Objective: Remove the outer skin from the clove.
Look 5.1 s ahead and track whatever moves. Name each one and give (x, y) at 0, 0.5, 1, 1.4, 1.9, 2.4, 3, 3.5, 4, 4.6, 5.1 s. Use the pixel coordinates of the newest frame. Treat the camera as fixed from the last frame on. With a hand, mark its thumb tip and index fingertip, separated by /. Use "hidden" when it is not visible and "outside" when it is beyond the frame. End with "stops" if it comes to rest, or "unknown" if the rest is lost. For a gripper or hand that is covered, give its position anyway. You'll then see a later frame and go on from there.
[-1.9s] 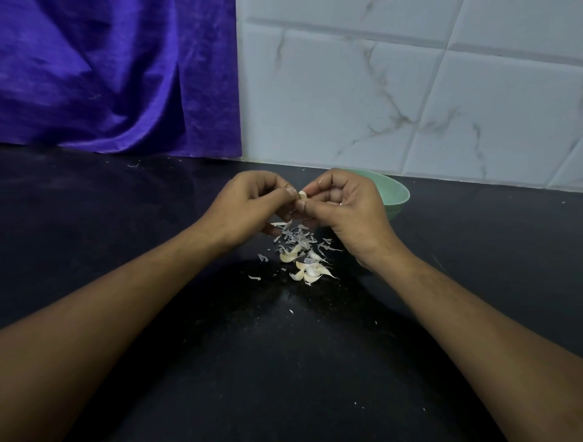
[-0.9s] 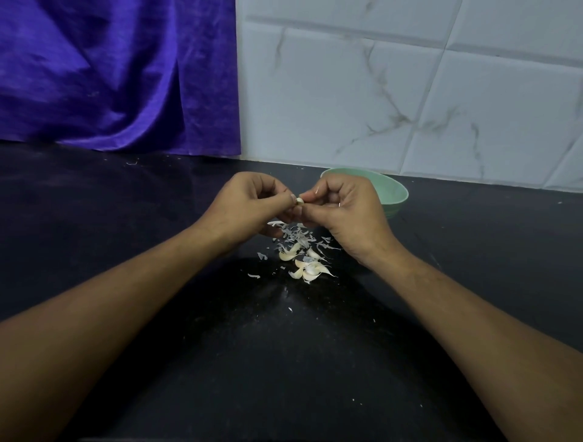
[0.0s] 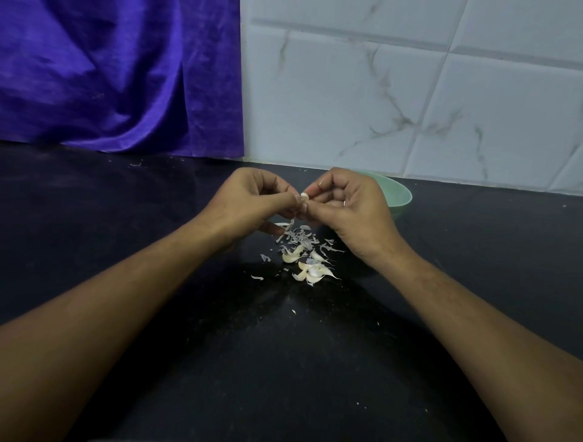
left hand: (298, 201)/(297, 207) (286, 197)/(286, 205) (285, 201)/(286, 201) (291, 201)/(296, 205) (296, 203)/(297, 207) (287, 201)/(291, 211) (287, 190)/(288, 197) (271, 174)/(275, 184) (286, 197)/(270, 209) (304, 202)/(297, 197) (300, 205)/(297, 202)
right hand: (300, 206)/(308, 197) (305, 200)/(305, 187) (309, 195)/(308, 189) (304, 202)/(305, 201) (305, 200)/(305, 202) (301, 195)/(299, 195) (305, 192)/(299, 186) (304, 206)/(296, 195) (302, 198)/(301, 196) (306, 200)/(304, 197) (307, 208)/(304, 210)

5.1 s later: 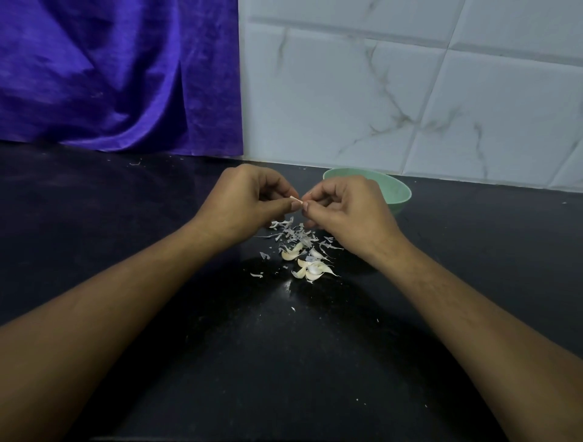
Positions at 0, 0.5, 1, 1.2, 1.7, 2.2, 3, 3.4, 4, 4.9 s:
small garlic clove: (297, 200) (298, 198) (298, 190) (299, 194) (299, 198) (301, 191) (295, 191) (297, 200) (299, 196) (300, 178)
left hand: (299, 202)/(296, 200) (301, 204)/(298, 199) (291, 186)/(294, 182) (294, 188)/(295, 186) (296, 192)/(296, 190) (298, 186)/(300, 185) (293, 189)/(295, 188) (296, 194)/(296, 197) (299, 202)/(299, 195) (300, 184)/(302, 182)
right hand: (306, 205)/(303, 207) (306, 211)/(307, 211) (304, 197)/(303, 195) (303, 202)/(303, 200) (309, 204)/(307, 206) (311, 200)/(308, 199) (315, 193)/(306, 192) (299, 203)/(301, 202) (305, 197)/(303, 199) (311, 196)/(310, 200)

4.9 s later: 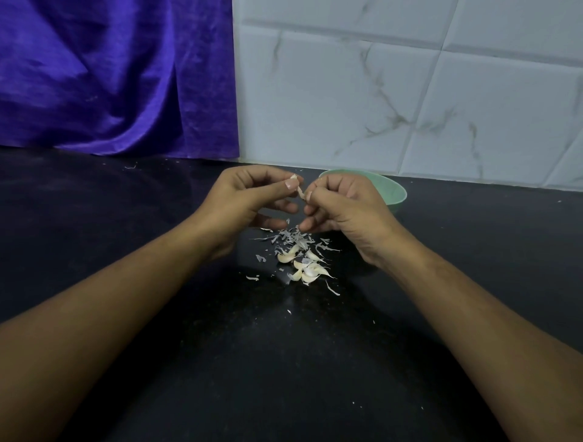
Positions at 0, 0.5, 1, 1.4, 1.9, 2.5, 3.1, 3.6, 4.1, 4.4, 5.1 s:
small garlic clove: (295, 180) (282, 176) (288, 182) (290, 184) (297, 189) (299, 193) (303, 190) (304, 192) (303, 187) (289, 179) (297, 193)
left hand: (295, 187)/(297, 185) (281, 181)/(288, 178) (284, 188)/(293, 181) (288, 192)/(293, 183) (293, 196)/(292, 191) (293, 199)/(290, 191) (295, 195)/(294, 190) (298, 196)/(302, 186) (298, 192)/(300, 184) (289, 189)/(290, 181) (292, 195)/(294, 192)

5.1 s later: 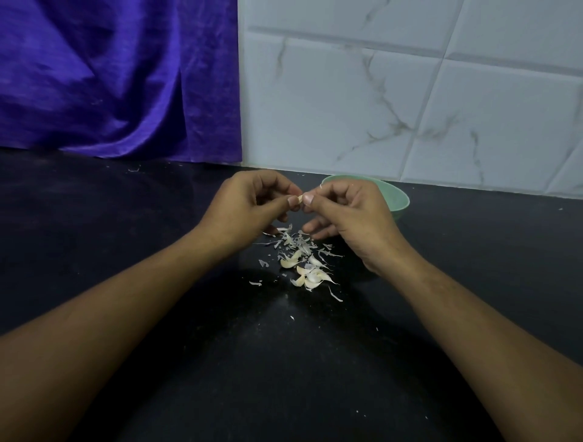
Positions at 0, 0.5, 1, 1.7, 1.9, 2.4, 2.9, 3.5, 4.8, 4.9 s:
small garlic clove: (301, 199) (301, 197) (302, 207) (306, 197) (305, 200) (293, 173) (297, 189) (299, 195) stops
left hand: (296, 201)/(297, 198) (293, 195)/(297, 192) (300, 208)/(303, 201) (303, 204)/(304, 199) (308, 210)/(305, 200) (294, 182)/(294, 174) (293, 194)/(299, 183) (295, 201)/(295, 194) (301, 204)/(299, 198) (299, 203)/(299, 197)
right hand: (306, 198)/(305, 204) (304, 202)/(303, 207) (307, 212)/(306, 214) (310, 209)/(302, 213) (308, 209)/(302, 213) (301, 214)/(303, 218) (306, 212)/(317, 211) (303, 201)/(305, 201) (310, 198)/(308, 202) (310, 195)/(307, 199)

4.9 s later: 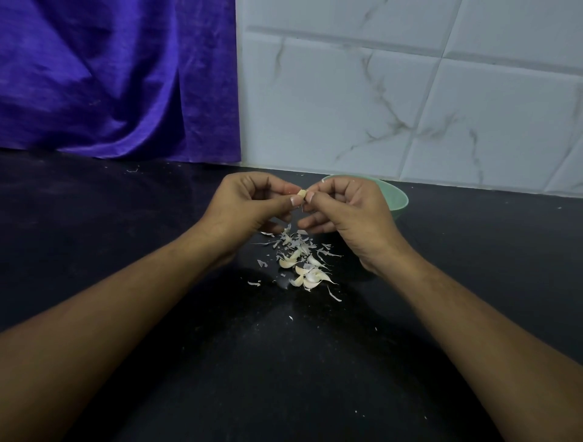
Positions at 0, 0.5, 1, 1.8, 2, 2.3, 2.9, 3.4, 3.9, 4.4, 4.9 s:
left hand: (298, 203)/(297, 197) (298, 203)/(295, 197) (297, 201)/(296, 195) (298, 197)/(298, 192) (299, 197)/(299, 191) (298, 195)/(298, 186) (299, 198)/(300, 188) (299, 198)/(299, 190) (299, 202)/(301, 194) (299, 194)/(307, 185) (292, 193)/(296, 179)

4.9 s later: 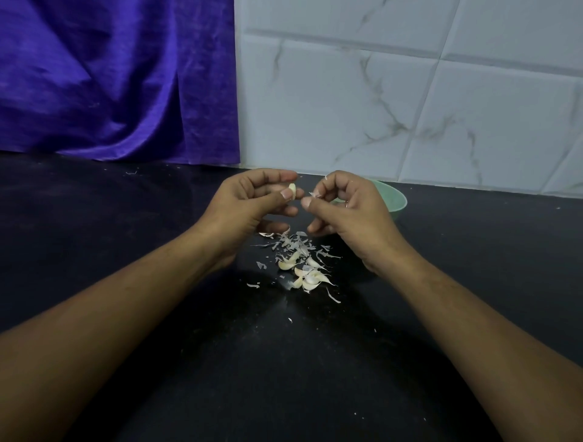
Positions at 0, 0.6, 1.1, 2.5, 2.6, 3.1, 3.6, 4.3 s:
small garlic clove: (292, 190) (299, 192) (299, 202) (294, 207) (290, 202) (291, 202) (290, 198) (297, 204)
left hand: (291, 195)/(295, 180) (298, 195)/(291, 194) (298, 203)/(287, 202) (297, 214)/(294, 206) (293, 209)/(291, 202) (290, 200)/(285, 196) (289, 192)/(282, 195) (297, 200)/(285, 204)
right hand: (304, 201)/(314, 201) (299, 204)/(300, 200) (304, 212)/(301, 214) (320, 193)/(317, 206) (316, 195)/(308, 209) (303, 198)/(309, 215) (302, 202)/(304, 217) (305, 208)/(299, 207)

